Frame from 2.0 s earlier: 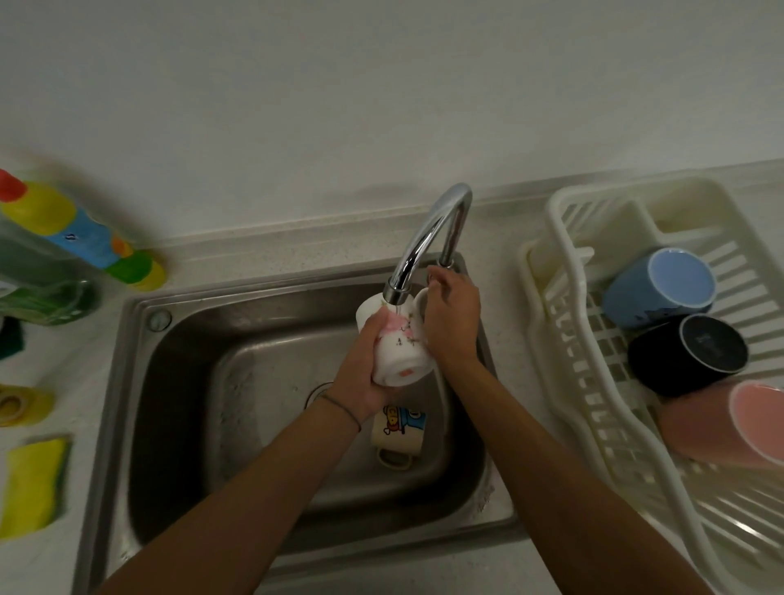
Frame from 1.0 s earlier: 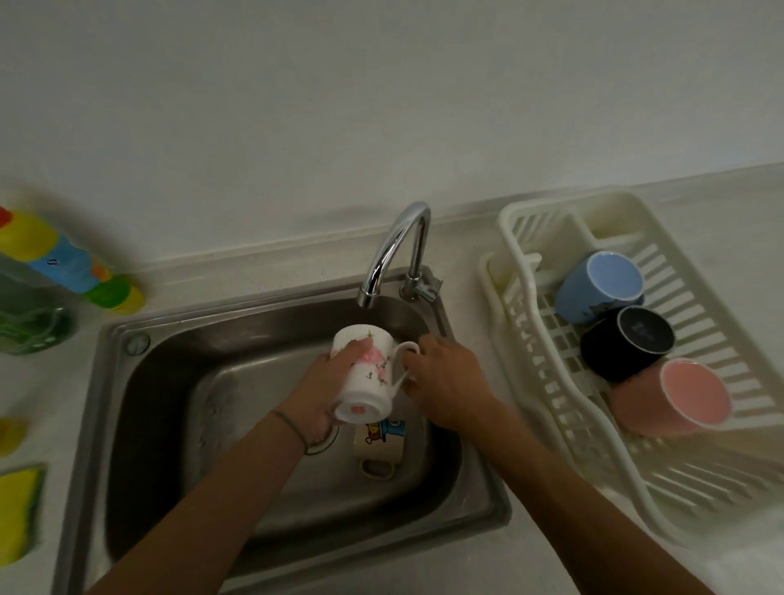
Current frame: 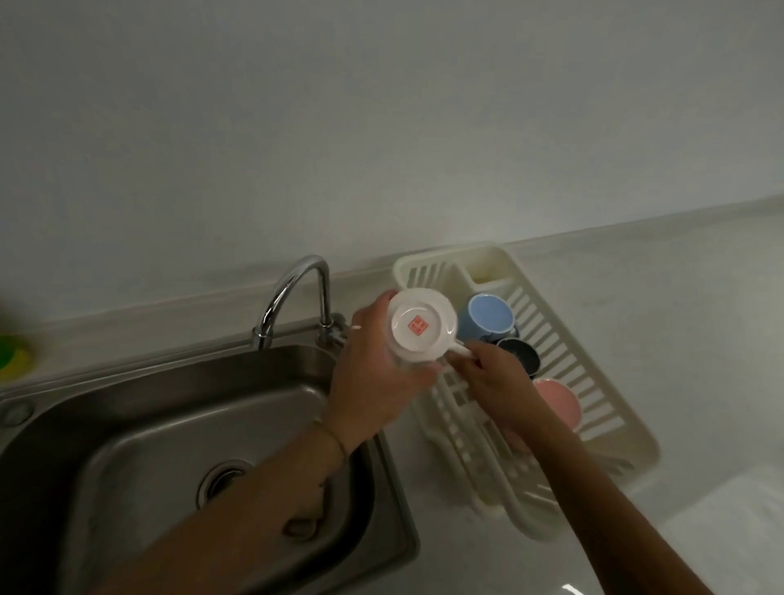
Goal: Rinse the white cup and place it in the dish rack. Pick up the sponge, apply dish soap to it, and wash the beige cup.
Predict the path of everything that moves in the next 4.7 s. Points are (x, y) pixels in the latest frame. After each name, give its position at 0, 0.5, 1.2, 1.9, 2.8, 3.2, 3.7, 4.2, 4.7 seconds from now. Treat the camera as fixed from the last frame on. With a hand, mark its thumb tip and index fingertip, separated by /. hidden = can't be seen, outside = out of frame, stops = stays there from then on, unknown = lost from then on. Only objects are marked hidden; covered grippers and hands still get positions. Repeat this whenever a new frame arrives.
white mug with pink pattern: (420, 326) (479, 305) (468, 332) (469, 357) (459, 356) stops
left hand: (441, 364)/(412, 297) (472, 338)/(491, 269) (456, 361)/(482, 298) (466, 383)/(476, 321) (244, 440)/(239, 387) outside outside outside outside
right hand: (450, 353)/(451, 371) (482, 343)/(474, 374) (476, 379)/(467, 393) (464, 391)/(462, 399) (283, 418)/(285, 385) (44, 496)/(49, 447) outside outside outside

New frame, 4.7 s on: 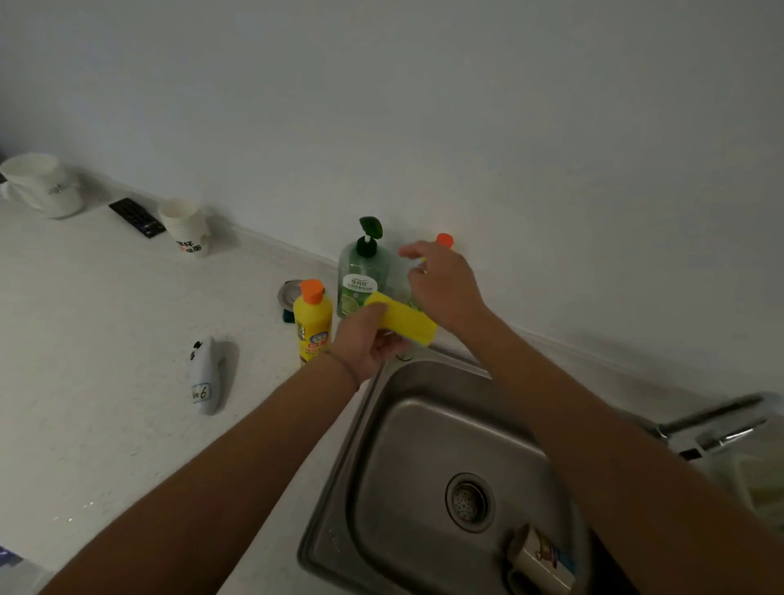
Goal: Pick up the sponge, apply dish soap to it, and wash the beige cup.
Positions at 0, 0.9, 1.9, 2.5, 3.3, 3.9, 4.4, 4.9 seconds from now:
yellow sponge: (401, 318) (372, 253) (469, 417) (608, 539) (612, 570) (584, 535) (567, 532) (560, 508)
beige mug with cartoon print: (544, 561) (544, 561) (544, 561) (539, 560) (526, 556) (534, 535) (517, 534) (511, 512)
left hand: (386, 308)/(391, 311) (355, 251)/(375, 248) (463, 380)/(469, 383) (529, 530)/(528, 536) (551, 561)/(544, 547) (556, 521)/(548, 496) (543, 519)/(534, 522) (533, 486)/(510, 479)
right hand: (417, 271)/(400, 254) (402, 230)/(373, 215) (460, 390)/(453, 401) (606, 520)/(605, 527) (600, 553)/(592, 545) (556, 541)/(558, 516) (577, 518)/(557, 501) (561, 544)/(557, 488)

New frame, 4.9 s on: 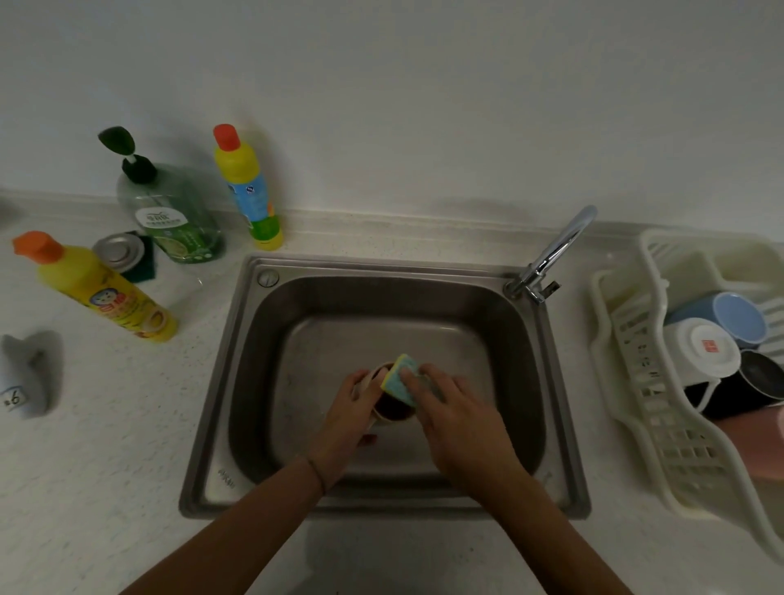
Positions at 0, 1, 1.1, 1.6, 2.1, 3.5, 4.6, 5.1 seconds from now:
beige mug with cartoon print: (391, 395) (378, 396) (371, 393) (382, 403) (377, 398) (383, 375) (387, 394) (391, 403)
left hand: (382, 369)/(378, 367) (377, 374)/(361, 357) (372, 370)/(356, 356) (389, 380)/(366, 363) (377, 376)/(363, 362) (384, 363)/(343, 339) (385, 381)/(356, 354) (390, 388)/(360, 360)
right hand: (415, 411)/(404, 364) (390, 438)/(374, 391) (390, 439)/(372, 389) (379, 440)/(361, 409) (388, 440)/(364, 400) (366, 404)/(352, 380) (374, 433)/(362, 394) (363, 434)/(359, 397)

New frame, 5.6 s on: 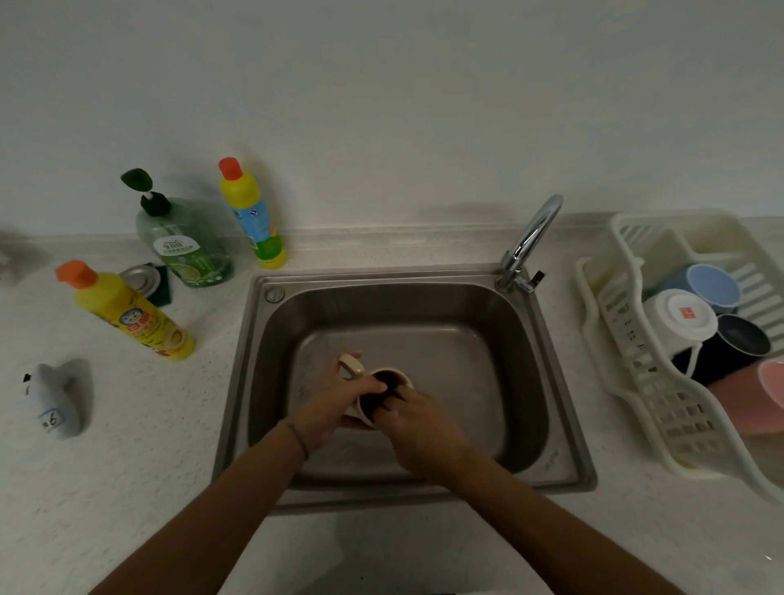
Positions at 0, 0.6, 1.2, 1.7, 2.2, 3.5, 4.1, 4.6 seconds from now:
beige mug with cartoon print: (381, 395) (387, 378) (389, 376) (383, 362) (373, 378) (368, 377) (380, 360) (365, 379)
left hand: (385, 382)/(368, 352) (384, 375)/(371, 357) (387, 370)/(379, 356) (382, 356)/(374, 351) (371, 364)/(369, 353) (370, 369)/(360, 350) (378, 352)/(370, 346) (365, 369)/(353, 351)
right hand: (387, 424)/(367, 397) (372, 410)/(363, 388) (376, 412)/(364, 382) (365, 384)/(357, 377) (373, 408)/(357, 388) (373, 409)/(350, 383) (365, 389)/(356, 371) (368, 410)/(349, 389)

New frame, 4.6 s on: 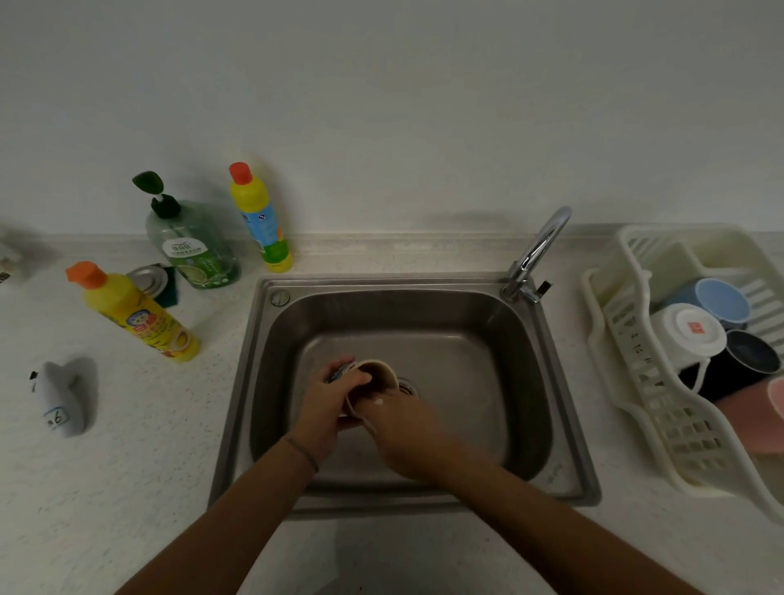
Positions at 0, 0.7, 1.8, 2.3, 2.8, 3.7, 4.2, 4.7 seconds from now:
beige mug with cartoon print: (369, 385) (383, 373) (374, 389) (387, 374) (368, 388) (367, 389) (369, 384) (376, 395)
left hand: (370, 375)/(358, 356) (380, 368)/(359, 352) (377, 381)/(364, 369) (364, 363)/(359, 348) (367, 379)/(337, 355) (367, 379)/(342, 357) (374, 378)/(362, 358) (377, 392)/(372, 365)
right hand: (371, 417)/(353, 395) (362, 397)/(357, 392) (378, 427)/(359, 403) (380, 400)/(376, 401) (377, 425)/(353, 397) (376, 420)/(354, 396) (356, 415)/(350, 401) (376, 432)/(356, 406)

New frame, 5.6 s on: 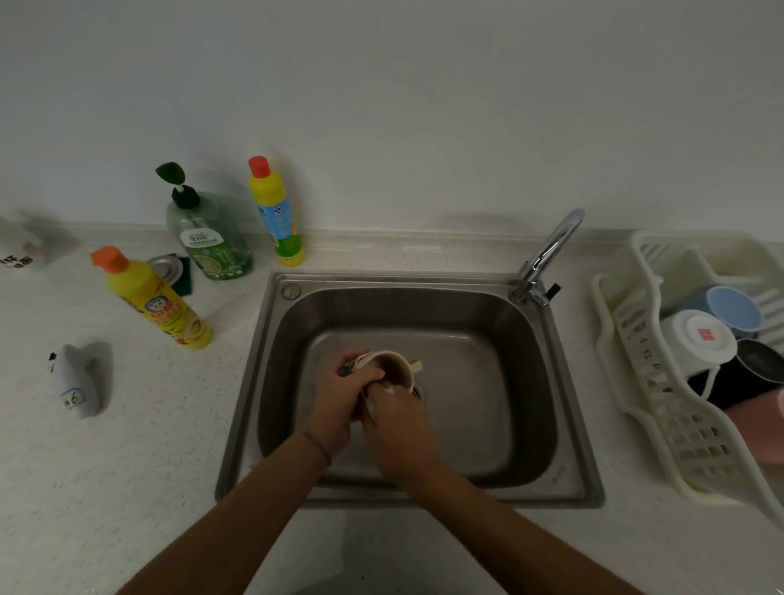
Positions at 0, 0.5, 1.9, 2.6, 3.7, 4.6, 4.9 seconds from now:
yellow sponge: hidden hidden (391, 360) (372, 335) (408, 328) (387, 340) (385, 334)
beige mug with cartoon print: (383, 377) (376, 386) (351, 381) (363, 348) (378, 351) (375, 353) (372, 349)
left hand: (380, 372)/(373, 353) (379, 377)/(376, 359) (372, 385)/(368, 364) (341, 313)/(381, 319) (378, 316)/(390, 320) (362, 311)/(394, 325) (365, 308)/(392, 323)
right hand: (365, 401)/(358, 383) (382, 414)/(361, 389) (393, 367)/(373, 339) (370, 367)/(386, 306) (400, 345)/(422, 297) (387, 350)/(395, 301) (385, 340)/(391, 298)

